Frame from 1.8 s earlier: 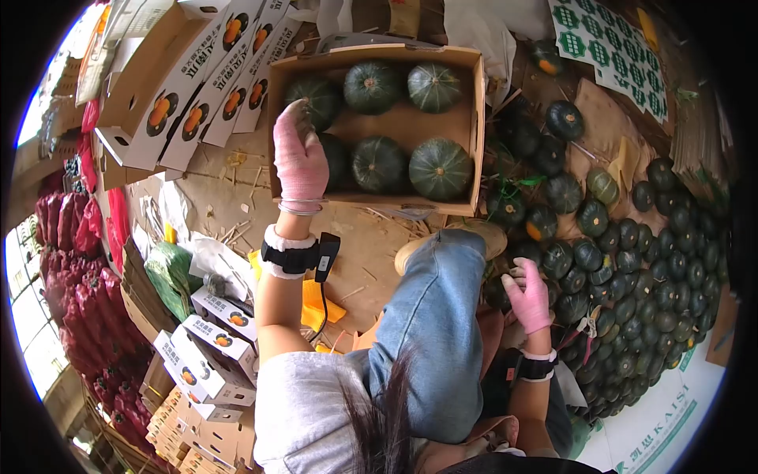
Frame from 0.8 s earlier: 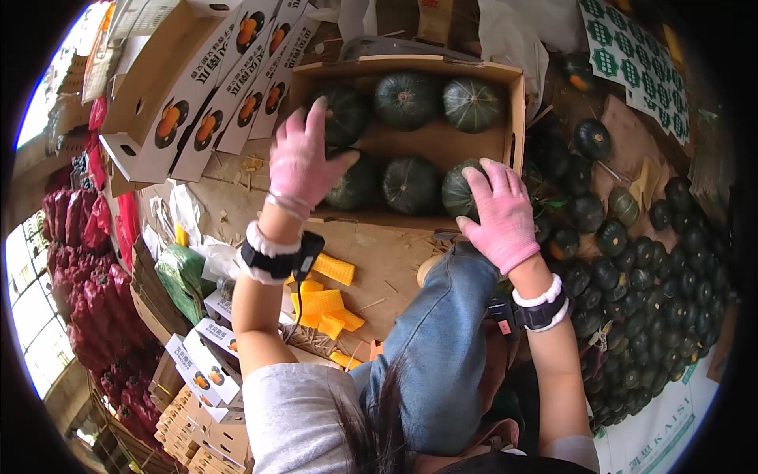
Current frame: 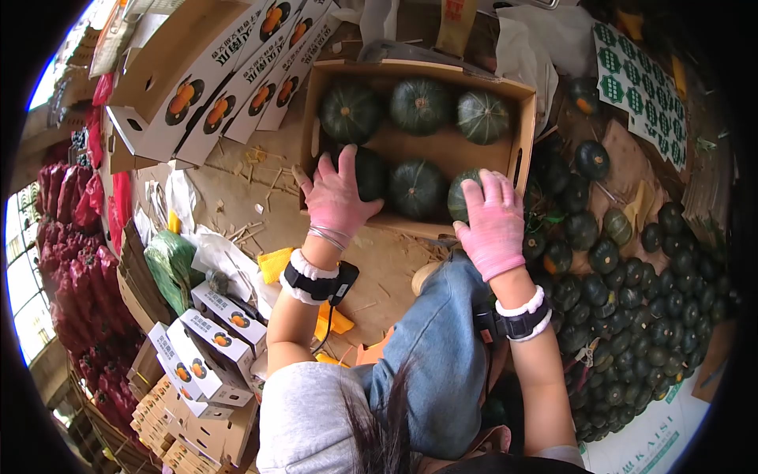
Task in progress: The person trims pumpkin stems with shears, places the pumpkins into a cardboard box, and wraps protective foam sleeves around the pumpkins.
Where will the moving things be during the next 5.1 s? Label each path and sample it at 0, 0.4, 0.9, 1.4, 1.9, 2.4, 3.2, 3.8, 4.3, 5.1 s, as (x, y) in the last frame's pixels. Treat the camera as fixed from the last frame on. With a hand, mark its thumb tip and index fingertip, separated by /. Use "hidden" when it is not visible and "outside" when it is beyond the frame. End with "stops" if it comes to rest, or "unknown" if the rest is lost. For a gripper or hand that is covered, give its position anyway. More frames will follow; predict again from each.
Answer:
dark green pumpkin: (361, 174) (358, 174) (410, 181) (403, 191) (403, 191) (403, 191) (403, 191) (403, 191) (403, 191) (408, 182)
dark green pumpkin: (418, 190) (417, 186) (339, 180) stops
yellow foam net sleeve: (276, 263) (276, 263) (276, 263) (276, 263) (280, 261) outside outside (267, 469) (259, 445) (402, 187)
left hand: (375, 203)/(351, 143) (386, 204)/(344, 143) (425, 202)/(410, 160) (326, 276)/(308, 255) (294, 263)/(287, 260) outside outside (287, 447)/(275, 445) (227, 394)/(248, 398) (412, 155)/(409, 154)
right hand: (462, 219)/(468, 184) (435, 199)/(443, 186) (482, 257)/(480, 235) (522, 298)/(528, 272) (540, 431)/(552, 424) outside outside (285, 439)/(283, 432) (303, 437)/(290, 417) (437, 175)/(426, 172)

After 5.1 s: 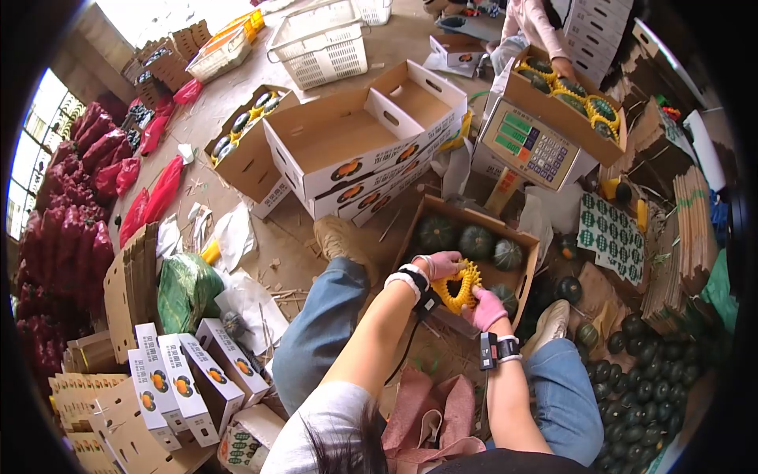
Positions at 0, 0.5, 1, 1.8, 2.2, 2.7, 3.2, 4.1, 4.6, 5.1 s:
dark green pumpkin: (456, 286) (358, 380) (310, 418) (327, 423) (325, 424) (332, 419) (341, 417) (455, 281) (469, 286) (458, 281)
yellow foam net sleeve: (457, 284) (352, 423) (306, 434) (323, 420) (321, 420) (328, 413) (338, 411) (449, 280) (461, 285) (453, 279)
left hand: (467, 266)/(462, 267) (328, 398)/(325, 388) (280, 422)/(277, 412) (289, 400)/(286, 397) (285, 399)/(282, 396) (284, 397)/(283, 391) (284, 400)/(297, 389) (278, 328)/(277, 315) (329, 375)/(314, 356) (304, 364)/(289, 349)
right hand: (475, 285)/(467, 282) (387, 420)/(387, 407) (327, 428)/(329, 419) (347, 410)/(349, 404) (343, 410)/(348, 406) (348, 395)/(348, 395) (369, 387)/(377, 391) (434, 300)/(463, 255) (447, 299)/(462, 261) (428, 294)/(455, 265)

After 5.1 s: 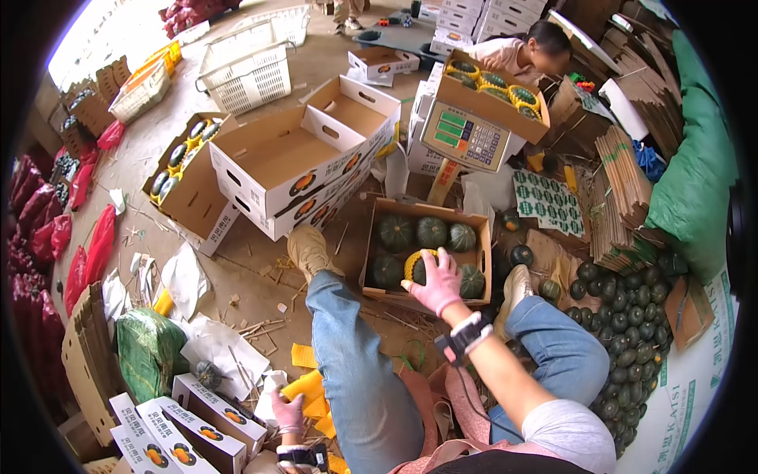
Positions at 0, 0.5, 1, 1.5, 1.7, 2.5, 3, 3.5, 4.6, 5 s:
dark green pumpkin: (431, 232) (431, 232) (431, 232) (431, 232) (431, 232) (431, 232) (431, 232) (431, 238) (426, 260) (433, 262)
yellow foam net sleeve: (302, 387) (463, 409) (473, 397) (475, 420) (476, 425) (463, 402) (431, 271) (433, 235) (427, 261) (435, 259)
left hand: (300, 394)/(279, 382) (479, 456)/(456, 426) (466, 428)/(464, 416) (468, 427)/(469, 420) (470, 433)/(465, 430) (449, 369)/(462, 370) (423, 262)/(423, 255) (434, 216)/(430, 213) (407, 241)/(402, 237) (435, 277)/(433, 242)
right hand: (407, 286)/(424, 254) (456, 456)/(470, 430) (472, 409)/(495, 386) (479, 419)/(471, 403) (469, 420)/(465, 412) (489, 397)/(465, 398) (441, 264)/(443, 257) (445, 228)/(441, 230) (449, 240)/(455, 241) (452, 264)/(449, 248)

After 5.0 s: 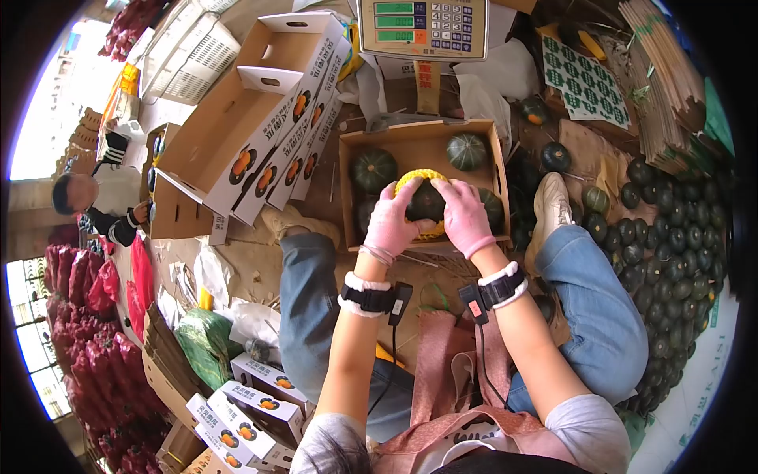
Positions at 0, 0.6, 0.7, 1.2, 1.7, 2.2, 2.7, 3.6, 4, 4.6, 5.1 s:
dark green pumpkin: (424, 201) (426, 198) (426, 198) (424, 197) (419, 158) stops
dark green striped pumpkin: (373, 171) (373, 171) (373, 171) (373, 171) (373, 171) (368, 173) (425, 212) (447, 229) stops
yellow foam net sleeve: (423, 199) (426, 199) (426, 199) (414, 194) (415, 160) (424, 161) stops
yellow foam net sleeve: hidden hidden hidden hidden hidden hidden (306, 315) (431, 367) (438, 367) (440, 391) (439, 412)
left hand: (428, 222)/(415, 179) (431, 224)/(410, 174) (429, 224)/(409, 173) (403, 243)/(389, 177) (258, 301)/(240, 287) (337, 335)/(318, 326) (308, 318)/(304, 321) (444, 397)/(435, 377) (427, 379)/(415, 362) (431, 394)/(429, 382) (412, 428)/(422, 417)
right hand: (448, 201)/(438, 182) (455, 198)/(439, 173) (457, 197)/(440, 173) (414, 222)/(442, 155) (414, 178)/(412, 134) (371, 191)/(360, 150) (420, 229)/(425, 181) (442, 381)/(451, 369) (444, 378)/(453, 378) (443, 392)/(436, 381) (470, 399)/(457, 392)

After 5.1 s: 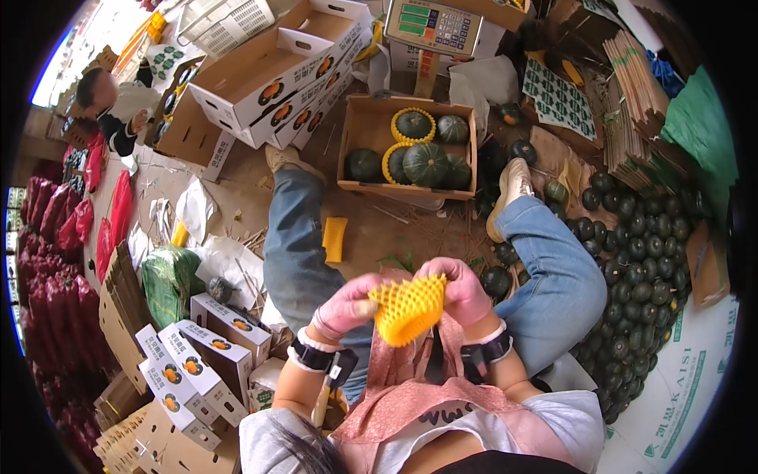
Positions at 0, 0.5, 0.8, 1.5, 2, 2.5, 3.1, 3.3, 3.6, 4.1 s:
dark green striped pumpkin: (425, 164) (425, 164) (425, 164) (413, 159) (408, 157) (411, 158) (412, 162) (411, 161) (389, 119) (366, 124)
yellow foam net sleeve: (407, 308) (452, 221) (425, 171) (414, 160) (409, 161) (411, 160) (412, 162) (411, 162) (381, 117) (363, 124)
left hand: (382, 311)/(392, 306) (436, 208)/(442, 220) (415, 154)/(413, 149) (391, 141)/(390, 143) (395, 153)/(384, 142) (406, 163)/(398, 148) (383, 158)/(372, 149) (389, 159)/(386, 153) (351, 147)/(362, 133) (335, 159)/(331, 152)
right hand: (438, 295)/(426, 285) (498, 196)/(478, 198) (446, 168)/(444, 170) (431, 140)/(434, 144) (427, 151)/(432, 140) (402, 170)/(431, 144) (454, 159)/(459, 156) (422, 161)/(443, 154) (371, 138)/(408, 99) (357, 138)/(368, 102)

